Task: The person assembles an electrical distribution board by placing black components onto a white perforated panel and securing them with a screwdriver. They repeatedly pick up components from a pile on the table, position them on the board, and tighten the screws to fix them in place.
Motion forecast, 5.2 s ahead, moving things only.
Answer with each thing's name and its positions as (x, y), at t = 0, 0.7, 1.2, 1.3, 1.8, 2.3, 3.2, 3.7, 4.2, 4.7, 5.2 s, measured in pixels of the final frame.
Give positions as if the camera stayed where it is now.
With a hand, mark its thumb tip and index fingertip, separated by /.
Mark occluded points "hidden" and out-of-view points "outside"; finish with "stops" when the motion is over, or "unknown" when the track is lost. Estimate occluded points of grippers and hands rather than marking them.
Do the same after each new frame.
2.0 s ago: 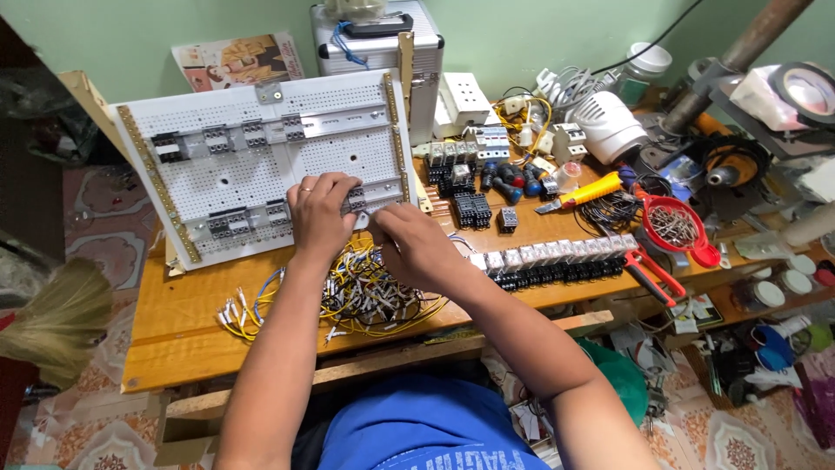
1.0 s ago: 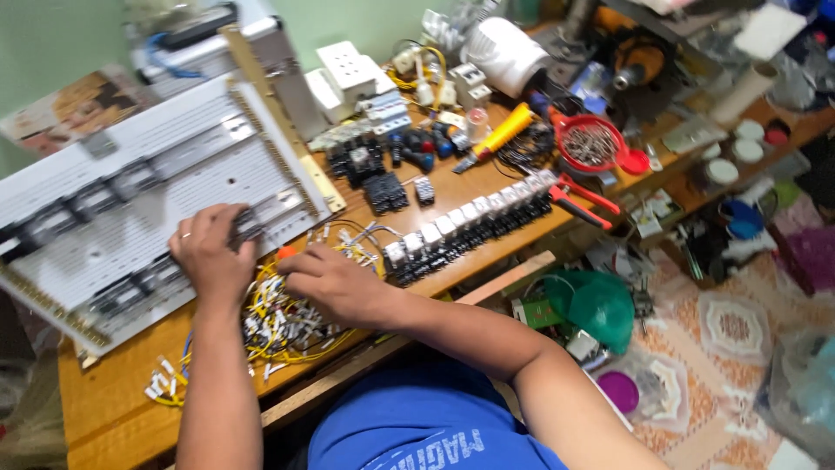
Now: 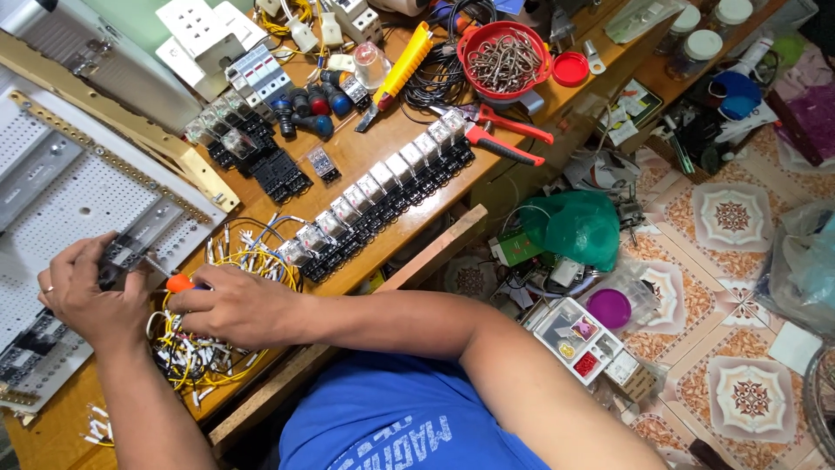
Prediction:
orange and blue screwdriver: (180, 283) (169, 296) (146, 322) (141, 324) (127, 312) (72, 325) (200, 196) (260, 135) (341, 129) (221, 172) (61, 411)
black and grey relay socket: (121, 257) (135, 259) (135, 259) (136, 259) (141, 252) (129, 249) (93, 277) (258, 145) (344, 142) (285, 190) (285, 190)
left hand: (128, 269)/(112, 238) (146, 274)/(120, 247) (150, 270)/(117, 248) (150, 269)/(117, 247) (151, 260)/(116, 242) (144, 261)/(98, 243) (103, 277)/(31, 264) outside (71, 339)/outside (76, 333)/(30, 315) (72, 334)/(27, 318)
right hand: (193, 315)/(189, 319) (196, 319)/(173, 321) (176, 341)/(170, 345) (171, 346)/(165, 349) (164, 327)/(135, 331) (95, 334)/(60, 336) (116, 286)/(59, 267) (268, 171)/(245, 133) (349, 161)/(335, 132) (239, 201)/(231, 171) (107, 439)/(99, 432)

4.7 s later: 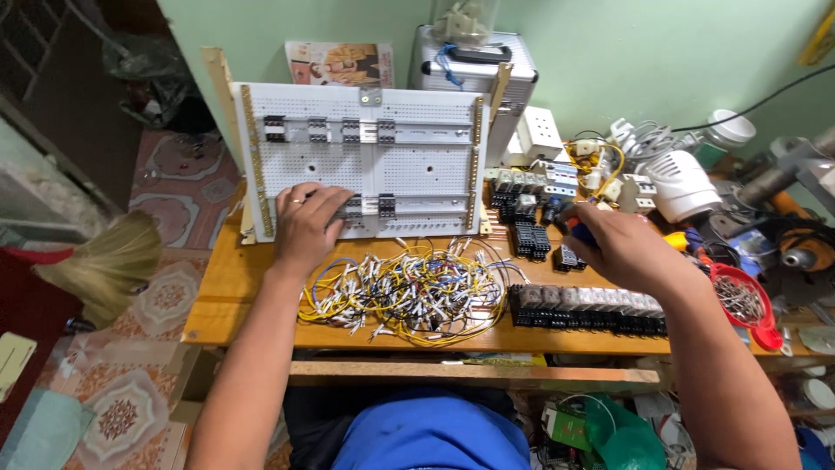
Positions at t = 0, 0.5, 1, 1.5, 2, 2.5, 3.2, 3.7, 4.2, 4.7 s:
orange and blue screwdriver: (571, 223) (387, 269) (358, 255) (358, 240) (397, 245) (397, 244) (396, 249) (393, 239) (437, 228) (506, 233)
black and grey relay socket: (386, 205) (386, 205) (386, 205) (386, 205) (386, 205) (386, 205) (386, 205) (383, 207) (389, 192) (536, 218)
black and grey relay socket: (352, 206) (352, 206) (346, 211) (347, 210) (345, 209) (364, 216) (368, 215) (370, 212) (374, 197) (517, 219)
left hand: (342, 221)/(352, 193) (340, 219)/(349, 193) (347, 224)/(349, 195) (343, 218)/(350, 193) (352, 216)/(347, 187) (361, 224)/(373, 202) (368, 226)/(376, 197) (374, 223)/(377, 197) (381, 212)/(381, 182) (521, 231)/(521, 198)
right hand: (569, 246)/(571, 226) (394, 309)/(385, 300) (357, 298)/(354, 289) (356, 269)/(356, 264) (378, 249)/(376, 241) (400, 269)/(394, 268) (396, 280)/(390, 273) (388, 267)/(388, 261) (414, 232)/(415, 219) (524, 234)/(533, 199)

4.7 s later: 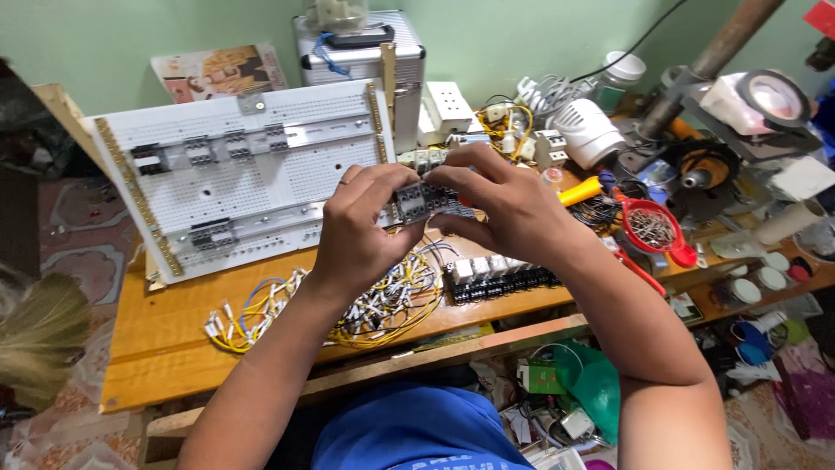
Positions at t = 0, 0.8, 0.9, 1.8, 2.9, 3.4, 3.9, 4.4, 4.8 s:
orange and blue screwdriver: (419, 216) (540, 200) (552, 188) (531, 209) outside outside outside outside (367, 1)
white perforated panel with rails: (258, 180) (258, 180) (258, 180) (265, 176) (283, 187) stops
black and grey relay socket: (437, 196) (521, 205) (530, 190) (523, 217) stops
black and grey relay socket: (411, 202) (503, 205) (511, 191) (511, 220) stops
left hand: (430, 211)/(420, 178) (501, 224)/(496, 180) (487, 232)/(477, 177) (187, 237)/(136, 217) (210, 250)/(148, 235) (206, 251)/(147, 235) (200, 246)/(142, 237) (197, 249)/(142, 239) (204, 254)/(137, 236)
right hand: (431, 215)/(429, 178) (507, 224)/(501, 181) (518, 214)/(514, 173) (524, 228)/(517, 206) outside outside unknown

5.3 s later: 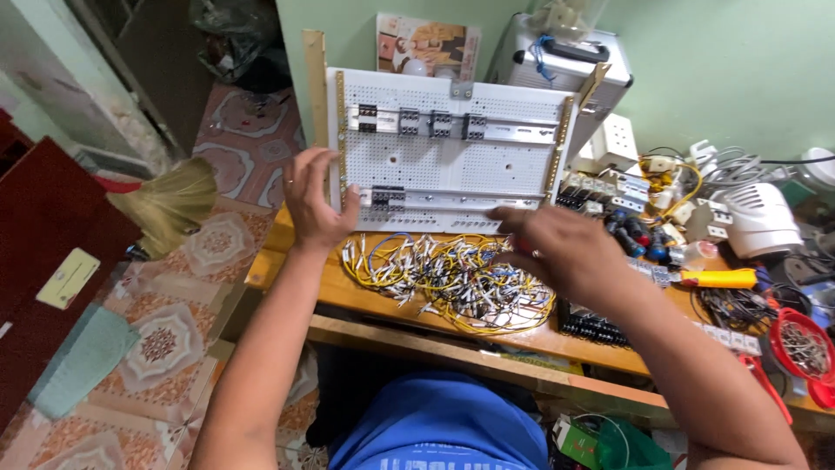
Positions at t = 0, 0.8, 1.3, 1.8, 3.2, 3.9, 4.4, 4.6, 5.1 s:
orange and blue screwdriver: (522, 243) (405, 248) (405, 243) (400, 235) (417, 237) (392, 207) (411, 181) (489, 210) (715, 283)
black and grey relay socket: (397, 198) (394, 204) (393, 204) (391, 203) (395, 201) (388, 195) (417, 176) (494, 196) (694, 286)
left hand: (358, 185)/(341, 151) (384, 219)/(400, 189) (388, 215)/(395, 188) (389, 212)/(395, 187) (385, 207)/(394, 179) (386, 212)/(382, 167) (398, 213)/(386, 172) (396, 212)/(385, 172) (396, 209)/(385, 180)
right hand: (493, 256)/(497, 234) (406, 286)/(401, 279) (404, 281)/(399, 274) (394, 267)/(398, 263) (403, 242)/(405, 232) (393, 214)/(398, 195) (412, 188)/(412, 160) (492, 209)/(483, 184) (700, 300)/(695, 270)

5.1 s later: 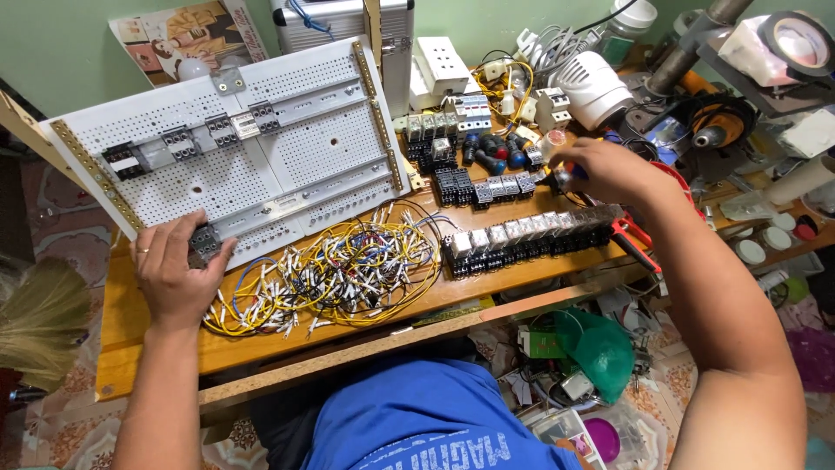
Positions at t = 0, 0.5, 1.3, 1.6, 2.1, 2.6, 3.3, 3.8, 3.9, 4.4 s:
orange and blue screwdriver: (569, 167) (548, 169) (240, 309) (218, 296) (209, 289) (209, 297) (212, 297) (218, 303) (198, 288) (292, 241)
black and grey relay socket: (552, 179) (540, 179) (527, 190) stops
black and grey relay socket: (205, 243) (197, 247) (195, 245) (195, 245) (193, 245) (197, 244) (199, 243) (195, 241) (183, 238) (246, 222)
left hand: (234, 237)/(199, 215) (230, 235)/(196, 228) (202, 258)/(191, 228) (202, 259)/(191, 230) (208, 252)/(191, 228) (210, 245)/(192, 229) (215, 244)/(194, 228) (215, 242)/(187, 223) (211, 239)/(179, 220) (283, 221)/(254, 204)
right hand: (563, 188)/(550, 162) (550, 193)/(537, 158) (276, 349)/(255, 346) (250, 339)/(230, 332) (232, 327)/(214, 318) (227, 333)/(213, 329) (230, 339)/(217, 334) (207, 321)/(200, 302) (207, 333)/(200, 316) (284, 242)/(245, 213)

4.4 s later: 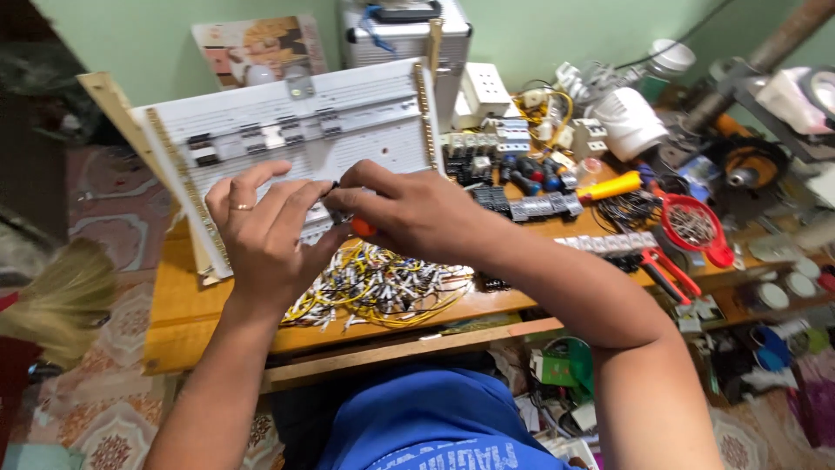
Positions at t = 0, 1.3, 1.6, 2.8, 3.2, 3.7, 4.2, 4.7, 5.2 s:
orange and blue screwdriver: (361, 226) (532, 198) (531, 205) (261, 182) (273, 176) (287, 195) (294, 202) (658, 176) (764, 264)
black and grey relay socket: (326, 204) (520, 210) (520, 214) (519, 213) (519, 213) (519, 213) (519, 213) (519, 213) hidden
black and grey relay socket: (252, 137) (252, 137) (252, 137) (252, 137) (248, 137) (249, 136) (238, 132) (460, 164) hidden
left hand: (349, 209)/(328, 191) (276, 260)/(252, 230) (265, 260)/(240, 233) (209, 164)/(198, 129) (247, 160)/(243, 116) (250, 148)/(246, 116) (249, 148)/(233, 101) (468, 186)/(466, 146) (530, 224)/(537, 213)
right hand: (352, 227)/(327, 195) (526, 225)/(517, 194) (528, 228)/(520, 204) (279, 219)/(265, 206) (293, 214)/(280, 202) (281, 204)/(282, 195) (287, 203)/(278, 199) (681, 218)/(709, 200) (796, 297)/(825, 289)

